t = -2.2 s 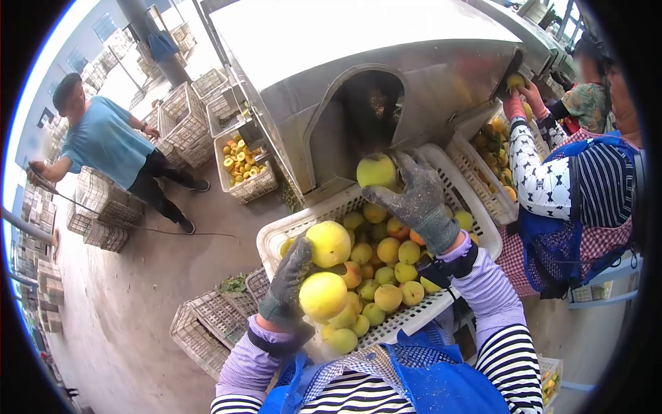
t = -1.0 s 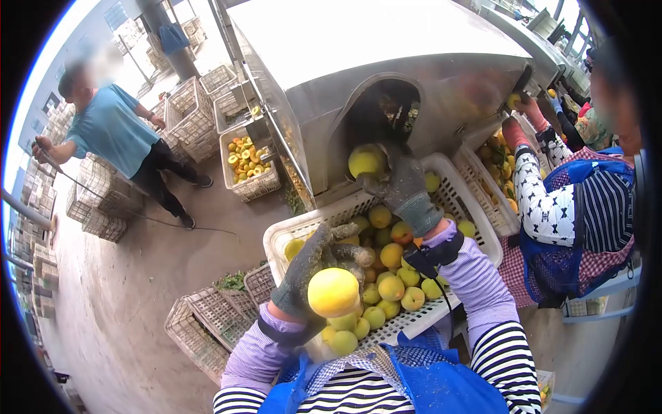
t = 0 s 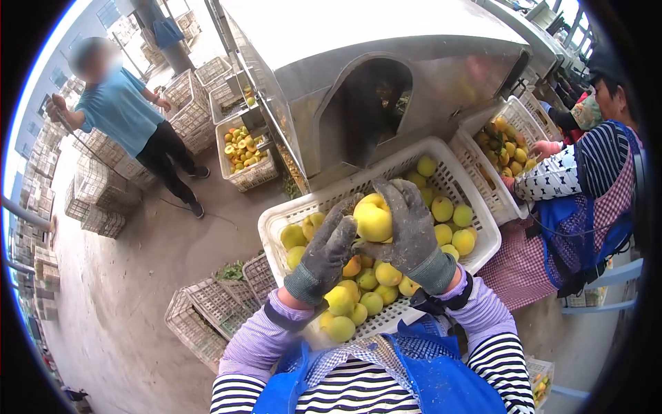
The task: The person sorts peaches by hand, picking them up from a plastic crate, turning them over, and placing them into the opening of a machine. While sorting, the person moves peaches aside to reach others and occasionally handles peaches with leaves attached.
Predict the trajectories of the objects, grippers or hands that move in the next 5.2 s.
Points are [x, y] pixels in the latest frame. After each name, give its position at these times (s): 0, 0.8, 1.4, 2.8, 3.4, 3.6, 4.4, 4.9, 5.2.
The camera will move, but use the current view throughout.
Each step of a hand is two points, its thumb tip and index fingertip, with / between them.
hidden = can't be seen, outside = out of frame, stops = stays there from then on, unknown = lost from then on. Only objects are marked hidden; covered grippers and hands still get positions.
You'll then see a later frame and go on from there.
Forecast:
yellow peach: [373, 217] [341, 94] hidden hidden hidden hidden hidden hidden hidden
yellow-green peach: hidden hidden [354, 274] [351, 210] [351, 202] [356, 207] hidden hidden hidden
yellow peach: hidden hidden hidden hidden hidden hidden hidden [347, 203] [340, 112]
left hand: [356, 221]/[363, 203] [362, 253]/[357, 227] [358, 253]/[367, 253] [315, 201]/[337, 187] [326, 190]/[347, 182] [334, 204]/[336, 188] [300, 242]/[300, 222] [333, 211]/[334, 191] [268, 207]/[278, 190]
right hand: [360, 246]/[380, 182] [354, 149]/[367, 116] [395, 252]/[384, 204] [342, 244]/[358, 177] [347, 247]/[368, 178] [358, 232]/[369, 176] [317, 240]/[319, 206] [339, 233]/[359, 173] [335, 131]/[355, 90]

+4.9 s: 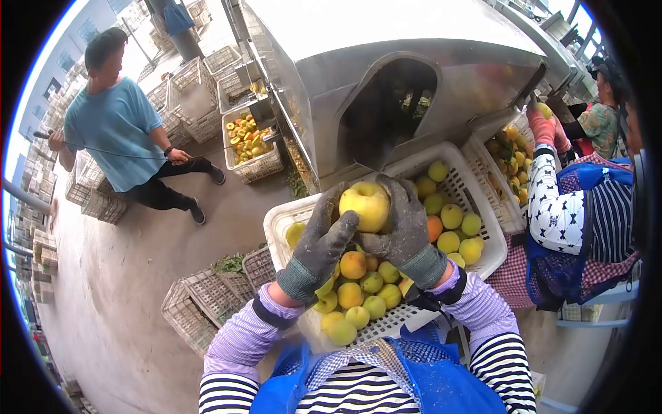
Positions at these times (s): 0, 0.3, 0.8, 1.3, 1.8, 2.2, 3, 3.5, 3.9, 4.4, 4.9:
yellow peach: [364, 206] [360, 112] hidden hidden hidden hidden hidden hidden hidden hidden hidden
yellow peach: hidden [303, 255] [296, 235] [341, 218] [352, 94] hidden hidden hidden hidden hidden hidden
yellow peach: hidden hidden hidden hidden hidden [298, 230] [360, 142] hidden hidden hidden hidden
yellow-green peach: [315, 277] [315, 277] [315, 277] [315, 277] [315, 277] [315, 277] [315, 277] [303, 278] [326, 250] [367, 154] hidden
left hand: [352, 214]/[351, 192] [283, 205]/[292, 188] [250, 207]/[251, 190] [333, 218]/[334, 198] [268, 198]/[283, 186] [239, 230]/[245, 215] [297, 221]/[302, 202] [246, 246]/[250, 227] [297, 258]/[320, 232] [310, 241]/[320, 223] [346, 253]/[325, 237]
right hand: [354, 235]/[378, 176] [353, 131]/[376, 91] [294, 248]/[304, 226] [337, 242]/[356, 189] [350, 122]/[366, 99] [296, 241]/[301, 216] [352, 161]/[369, 122] [303, 288]/[295, 265] [334, 278]/[340, 215] [358, 171]/[381, 136] [346, 233]/[341, 214]

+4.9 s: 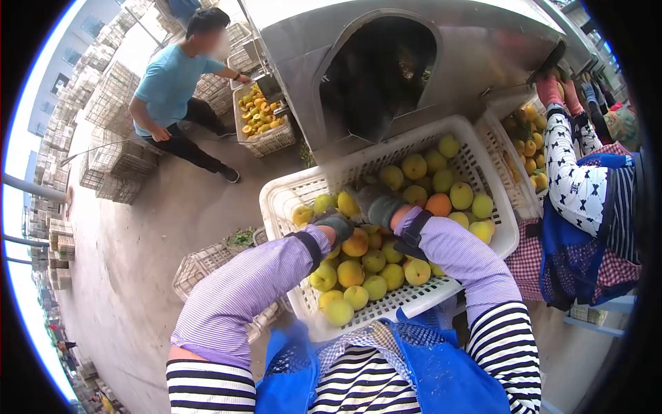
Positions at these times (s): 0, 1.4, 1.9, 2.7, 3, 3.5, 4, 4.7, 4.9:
yellow-green peach: [350, 202] [394, 136] hidden hidden hidden hidden hidden hidden hidden
golden yellow peach: hidden [328, 191] [325, 169] [363, 130] [346, 75] hidden hidden hidden hidden
yellow peach: hidden [341, 240] [315, 227] [327, 210] [316, 191] [333, 177] [360, 142] hidden hidden
left hand: [352, 225]/[332, 208] [328, 197]/[325, 174] [292, 179]/[332, 166] [309, 153]/[328, 137] [282, 160]/[308, 151] [315, 177]/[329, 164] [335, 181]/[301, 138] [388, 214]/[359, 201] [385, 217]/[373, 201]
right hand: [353, 204]/[348, 184] [375, 156]/[410, 114] [335, 197]/[351, 123] [351, 156]/[379, 104] [332, 112]/[360, 71] [347, 209]/[360, 155] [351, 171]/[381, 112] [394, 168]/[394, 160] [385, 170]/[385, 159]

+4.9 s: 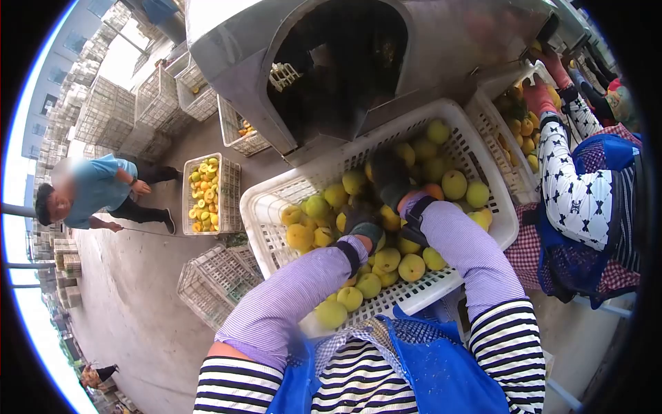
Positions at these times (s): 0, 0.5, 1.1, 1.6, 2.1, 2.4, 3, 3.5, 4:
yellow peach: hidden [344, 223] [362, 158] [353, 101] hidden hidden hidden hidden hidden
yellow peach with leaves: hidden hidden [323, 175] [328, 183] [360, 183] [362, 193] [358, 89] [401, 118] hidden
yellow peach with red blush: hidden [329, 264] [343, 220] [344, 227] [360, 239] [361, 227] [361, 206] [382, 185] [382, 167]
left hand: [377, 217]/[364, 200] [321, 225]/[341, 199] [324, 195]/[315, 162] [304, 192]/[339, 182] [369, 221]/[341, 162] [376, 223]/[339, 184] [354, 183]/[329, 151] [357, 162]/[358, 143] [361, 175]/[365, 158]
right hand: [374, 168]/[373, 157] [375, 217]/[343, 186] [350, 191]/[373, 129] [347, 120]/[364, 78] [362, 225]/[364, 148] [344, 230]/[361, 172] [348, 94]/[360, 71] [370, 220]/[390, 145] [376, 197]/[403, 145]

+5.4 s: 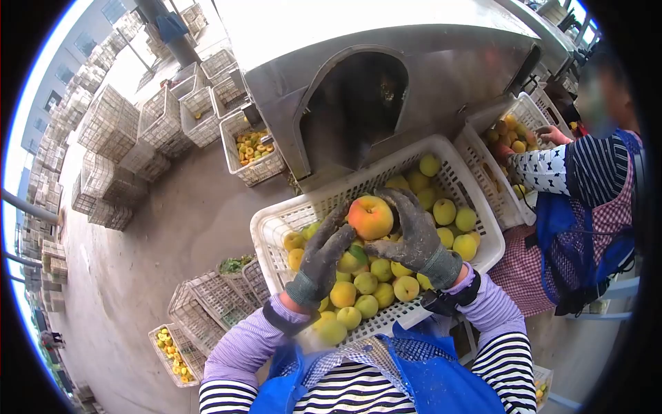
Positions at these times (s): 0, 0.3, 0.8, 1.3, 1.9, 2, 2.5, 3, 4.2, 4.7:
red and yellow peach: [370, 217] [356, 146] hidden hidden hidden hidden hidden hidden hidden hidden
yellow-green peach with leaf: [350, 258] [327, 227] [329, 202] [323, 73] hidden hidden hidden hidden hidden hidden
yellow peach: hidden hidden hidden hidden [387, 205] [378, 222] [352, 165] hidden hidden hidden
yellow peach with pink blush: hidden hidden hidden hidden [363, 247] [349, 255] [339, 254] [311, 214] hidden hidden
red-orange peach: [423, 222] [423, 222] [423, 222] [423, 222] [423, 222] hidden hidden hidden [412, 223] [372, 219]
left hand: [347, 232]/[351, 207] [310, 214]/[325, 193] [322, 202]/[332, 191] [376, 216]/[363, 199] [361, 215]/[366, 221] [355, 210]/[368, 211] [317, 203]/[327, 187] [302, 211]/[304, 182] [397, 240]/[394, 230] [357, 232]/[357, 206]
right hand: [366, 249]/[379, 194] [348, 164]/[368, 124] [324, 227]/[339, 176] [364, 137]/[370, 112] [390, 220]/[381, 186] [386, 240]/[370, 192] [340, 193]/[361, 142] [318, 225]/[329, 155] [409, 233]/[409, 207] [371, 250]/[382, 186]

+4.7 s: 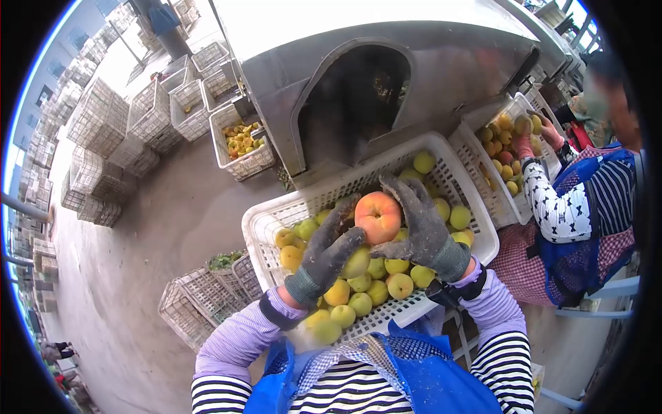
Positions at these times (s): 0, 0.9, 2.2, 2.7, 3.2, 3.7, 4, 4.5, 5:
red-orange peach: [378, 217] [326, 106] hidden hidden hidden hidden hidden hidden hidden
yellow-green peach: [354, 261] [318, 199] hidden hidden hidden hidden hidden hidden hidden
orange peach: hidden hidden [337, 210] [345, 135] [354, 123] [348, 130] [335, 139] [324, 119] hidden
pale green peach: hidden hidden [317, 259] [323, 219] [316, 236] [317, 240] [317, 239] [312, 234] [325, 215]
left hand: [362, 230]/[360, 204] [315, 203]/[319, 172] [308, 200]/[333, 198] [291, 156]/[329, 167] [284, 188]/[315, 187] [292, 195]/[319, 195] [292, 195]/[318, 195] [285, 194]/[312, 192] [306, 209]/[321, 196]
right hand: [374, 247]/[387, 184] [328, 202]/[342, 134] [340, 245]/[348, 174] [343, 155]/[361, 110] [361, 128]/[364, 127] [347, 149]/[356, 118] [334, 162]/[348, 112] [319, 125]/[333, 92] [323, 243]/[335, 176]

